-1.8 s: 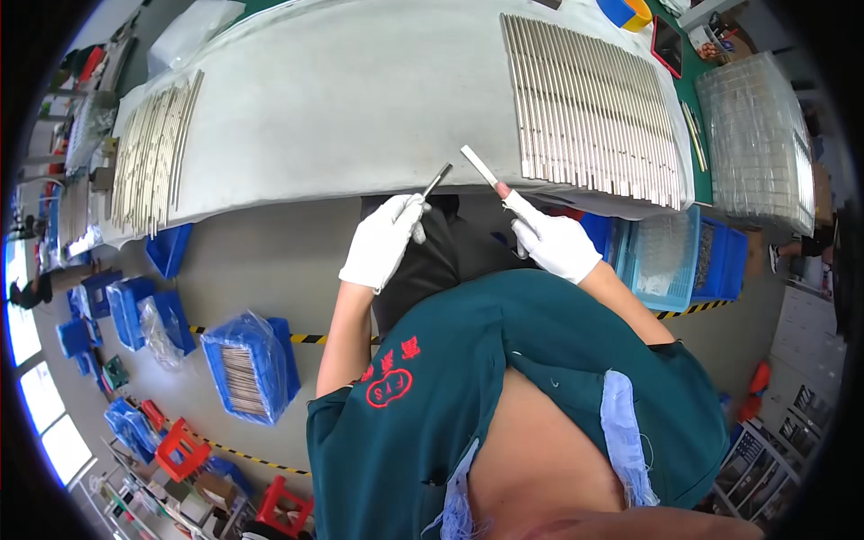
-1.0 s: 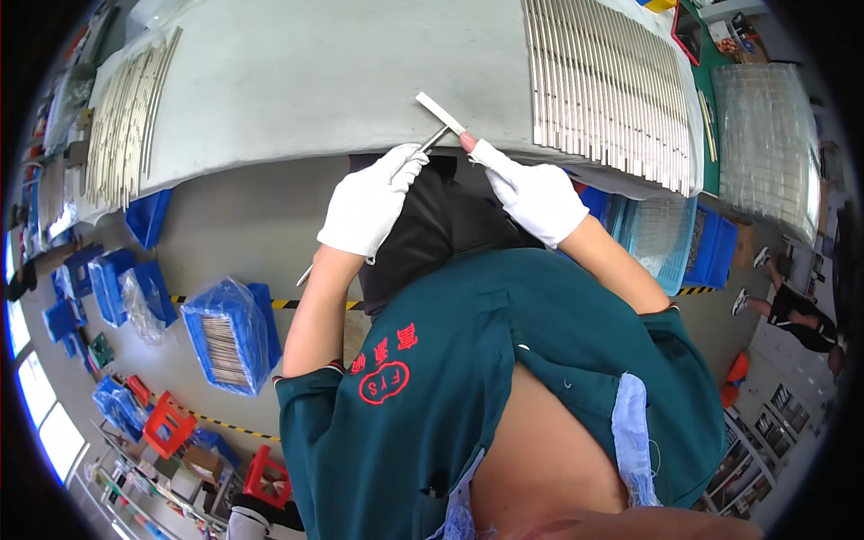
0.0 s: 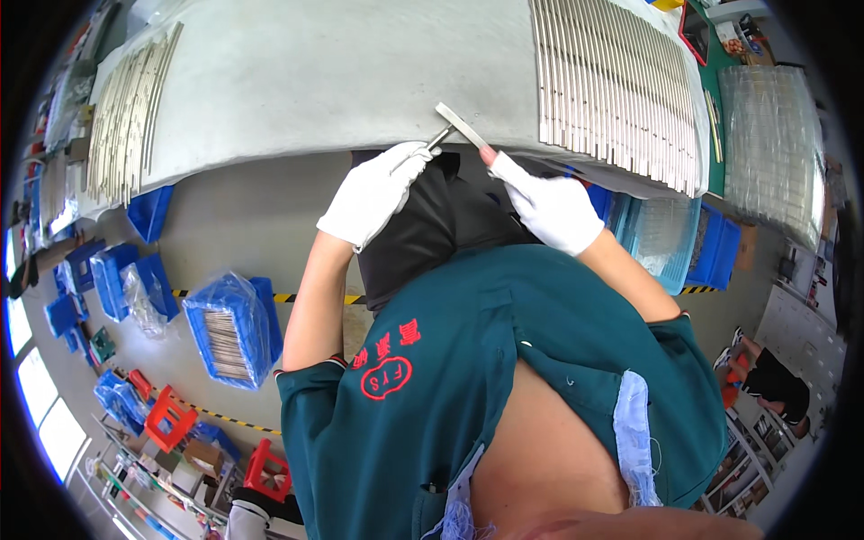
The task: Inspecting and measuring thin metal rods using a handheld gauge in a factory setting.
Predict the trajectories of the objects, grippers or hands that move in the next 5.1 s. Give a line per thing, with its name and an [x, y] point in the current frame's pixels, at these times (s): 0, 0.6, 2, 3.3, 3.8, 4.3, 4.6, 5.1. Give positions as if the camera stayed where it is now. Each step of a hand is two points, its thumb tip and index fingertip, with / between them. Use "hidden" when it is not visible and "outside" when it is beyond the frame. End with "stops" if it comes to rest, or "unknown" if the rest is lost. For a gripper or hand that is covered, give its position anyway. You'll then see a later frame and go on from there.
flat metal file with red handle: [468, 132] [470, 113] [471, 136] [463, 121] [448, 97] [452, 98] [445, 93] [459, 114]
thin metal rod: [379, 196] [384, 191] [387, 190] [435, 206] [432, 205] [427, 200] stops
left hand: [419, 170]/[425, 167] [419, 163]/[432, 168] [425, 155]/[437, 155] [444, 156]/[451, 154] [445, 163]/[448, 154] [440, 157]/[447, 153] [442, 151]/[452, 152] [442, 150]/[451, 148]
right hand: [512, 187]/[484, 151] [509, 176]/[485, 145] [516, 189]/[486, 157] [504, 194]/[483, 141] [481, 172]/[462, 118] [482, 183]/[467, 143] [473, 177]/[456, 113] [489, 191]/[473, 150]

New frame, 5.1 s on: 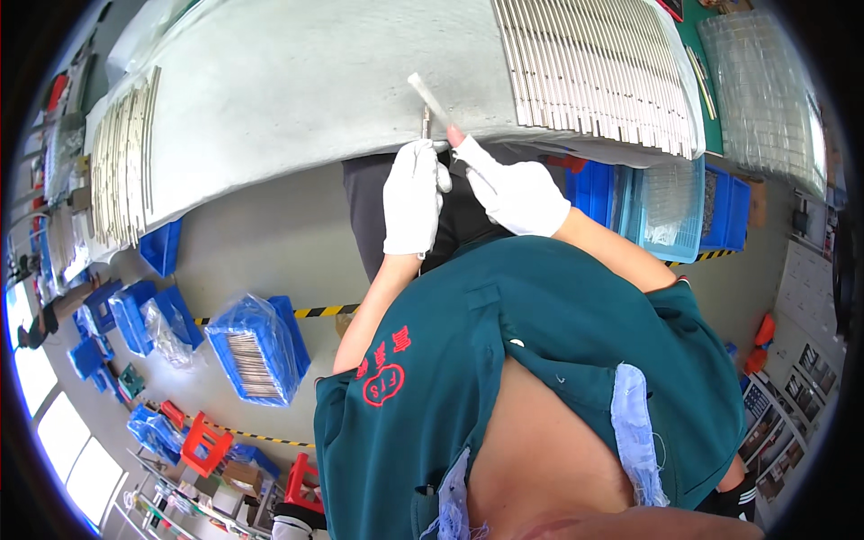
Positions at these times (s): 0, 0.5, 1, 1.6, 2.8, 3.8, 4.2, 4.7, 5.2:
flat metal file with red handle: [439, 111] [427, 114] [439, 101] hidden [440, 108] [457, 105] [475, 115] [474, 135] [477, 140]
thin metal rod: [423, 200] [415, 200] [411, 143] [473, 37] [496, 41] stops
thin metal rod: hidden hidden hidden hidden [183, 114] [380, 165] [375, 190] [387, 194] [389, 199]
thin metal rod: hidden hidden hidden hidden [194, 102] [177, 115] stops
left hand: [427, 148]/[436, 146] [421, 157]/[427, 150] [429, 153]/[419, 119] [476, 80]/[485, 57] [191, 83]/[193, 86] [401, 151]/[397, 149] [414, 163]/[410, 153] [430, 160]/[424, 148] [431, 164]/[426, 149]
right hand: [481, 183]/[458, 144] [474, 184]/[441, 129] [465, 166]/[447, 129] [459, 167]/[447, 140] [467, 164]/[453, 125] [485, 171]/[472, 140] [514, 173]/[490, 131] [523, 188]/[495, 149] [524, 182]/[490, 154]

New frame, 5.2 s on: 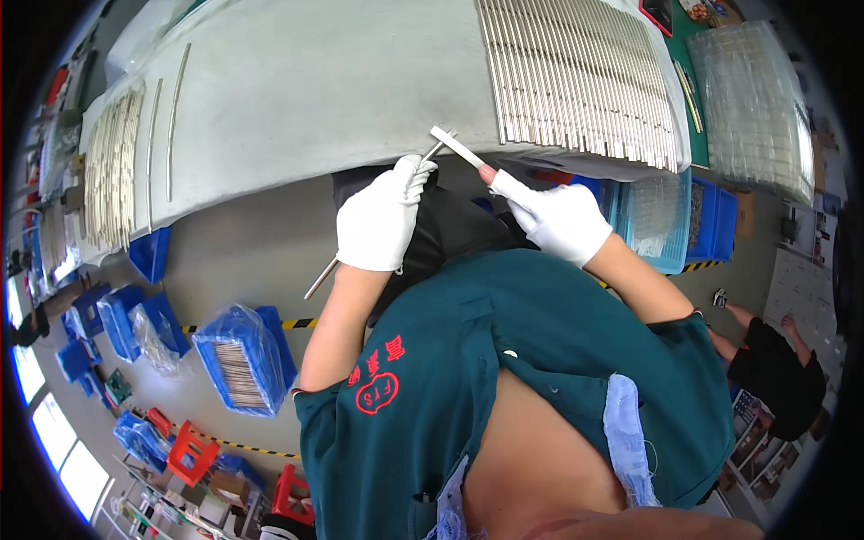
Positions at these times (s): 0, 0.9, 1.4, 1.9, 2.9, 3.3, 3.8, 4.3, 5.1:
flat metal file with red handle: [467, 155] [468, 127] [464, 155] [445, 124] [459, 150] [454, 154] [457, 129] [442, 127] [456, 135]
thin metal rod: [379, 212] [379, 209] [388, 209] [382, 207] [401, 207] [398, 207] [419, 208] [428, 214] [428, 209]
left hand: [421, 178]/[417, 163] [420, 178]/[417, 163] [423, 177]/[423, 163] [423, 177]/[424, 166] [428, 163]/[442, 167] [427, 166]/[439, 167] [435, 164]/[449, 163] stops
right hand: [513, 197]/[480, 169] [511, 185]/[488, 154] [503, 195]/[473, 165] [494, 182]/[465, 149] [508, 196]/[476, 158] [505, 202]/[467, 169] [492, 189]/[470, 144] [488, 194]/[459, 149] [492, 195]/[470, 145]

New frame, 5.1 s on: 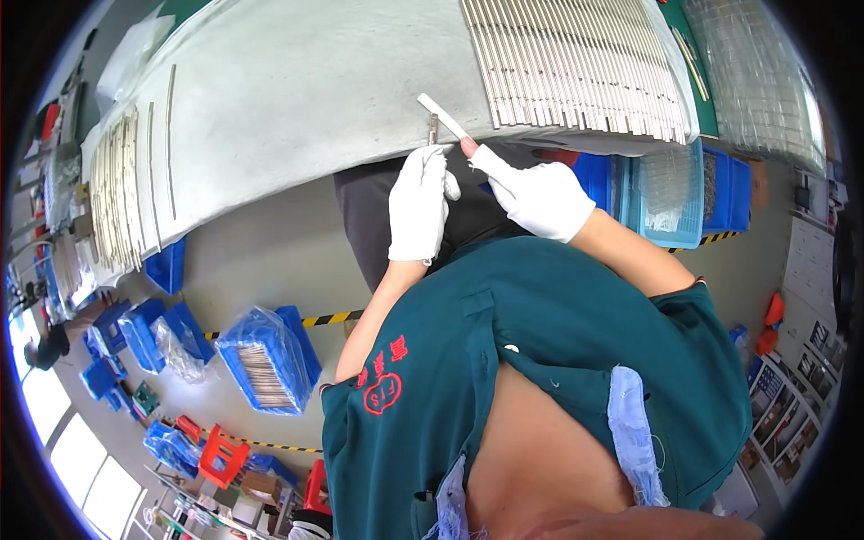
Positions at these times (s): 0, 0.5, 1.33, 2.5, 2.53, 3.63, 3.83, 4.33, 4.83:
flat metal file with red handle: [451, 124] [426, 115] [402, 128] [452, 94] [455, 96] [442, 137] [440, 125] [429, 112] [425, 118]
thin metal rod: [431, 202] [453, 179] [466, 46] stops
thin metal rod: [167, 142] [167, 142] [167, 142] [340, 176] [350, 183] [375, 210] stops
left hand: [435, 154]/[444, 150] [453, 173]/[471, 133] [322, 66]/[306, 32] [356, 150]/[356, 144] [361, 158]/[364, 155] [408, 170]/[405, 159] stops
right hand: [495, 182]/[467, 133] [463, 176]/[443, 136] [440, 178]/[410, 147] [476, 157]/[460, 119] [479, 158]/[463, 119] [496, 181]/[456, 153] [498, 174]/[461, 144] [480, 167]/[443, 133] [483, 172]/[445, 141]

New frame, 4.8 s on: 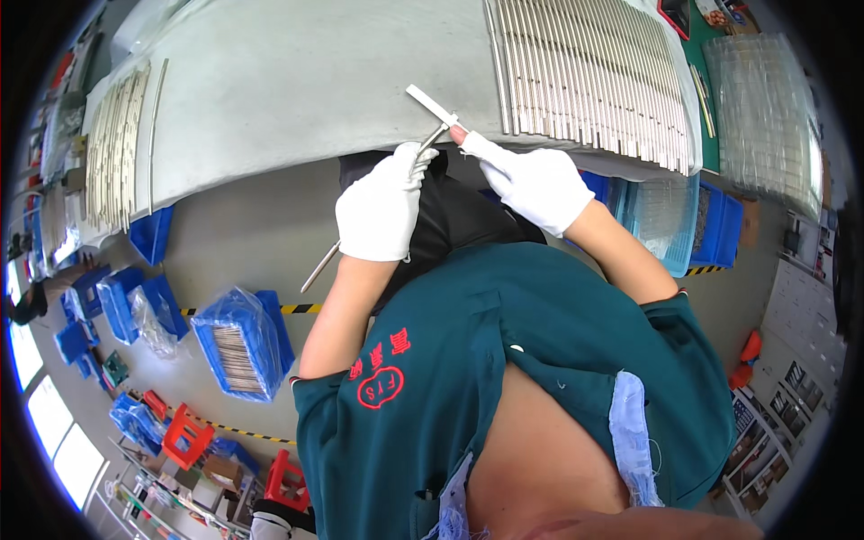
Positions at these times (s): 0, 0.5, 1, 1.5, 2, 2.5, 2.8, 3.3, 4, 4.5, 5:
flat metal file with red handle: [441, 113] [470, 137] [466, 114] [466, 110] [471, 115] [462, 143] [441, 138] [457, 139] [440, 121] [443, 124] [455, 107]
thin metal rod: [379, 198] [382, 202] [415, 172] [407, 185] [409, 188] [397, 209] [387, 203] [386, 204] [398, 212] [415, 208] [416, 205]
left hand: [418, 166]/[420, 152] [417, 167]/[420, 154] [437, 172]/[435, 159] [424, 157]/[433, 147] [413, 146]/[432, 150] [415, 167]/[431, 163] [411, 170]/[424, 163] [410, 166]/[423, 163] [421, 166]/[430, 157] [428, 165]/[433, 157] [427, 163]/[440, 156]
right hand: [491, 175]/[459, 139] [513, 183]/[480, 151] [508, 175]/[494, 151] [497, 174]/[476, 136] [505, 180]/[486, 144] [509, 189]/[479, 156] [496, 181]/[455, 150] [507, 178]/[465, 147] [490, 180]/[458, 143] [491, 186]/[457, 138] [498, 173]/[470, 128]

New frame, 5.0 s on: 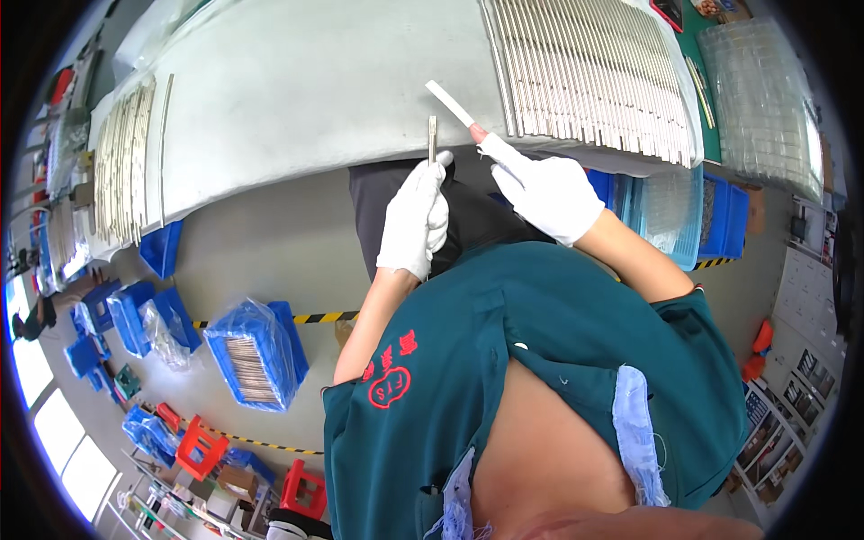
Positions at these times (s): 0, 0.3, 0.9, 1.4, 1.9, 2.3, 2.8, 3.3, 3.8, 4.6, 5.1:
flat metal file with red handle: [460, 113] [448, 130] [442, 111] [432, 17] stops
thin metal rod: [428, 208] [432, 208] [434, 207] [418, 209] [374, 197] [377, 194] [366, 192] [367, 189] [370, 179] [381, 188] [405, 174]
dark brown sanding block: hidden hidden hidden outside outside outside [380, 132] [372, 119] [421, 129] [419, 127] [450, 99]
left hand: [436, 169]/[448, 162] [433, 171]/[452, 166] [436, 170]/[457, 168] [424, 196]/[443, 198] [383, 179]/[394, 170] [385, 176]/[400, 170] [377, 170]/[374, 155] [381, 166]/[378, 153] [382, 169]/[384, 157] [394, 170]/[394, 161] [409, 168]/[428, 167]
right hand: [505, 176]/[476, 134] [501, 185]/[463, 139] [487, 170]/[460, 122] outside outside [492, 24]/outside [424, 153]/[379, 123] [421, 135]/[381, 115] [467, 153]/[427, 128] [473, 139]/[435, 122] [488, 127]/[450, 87]

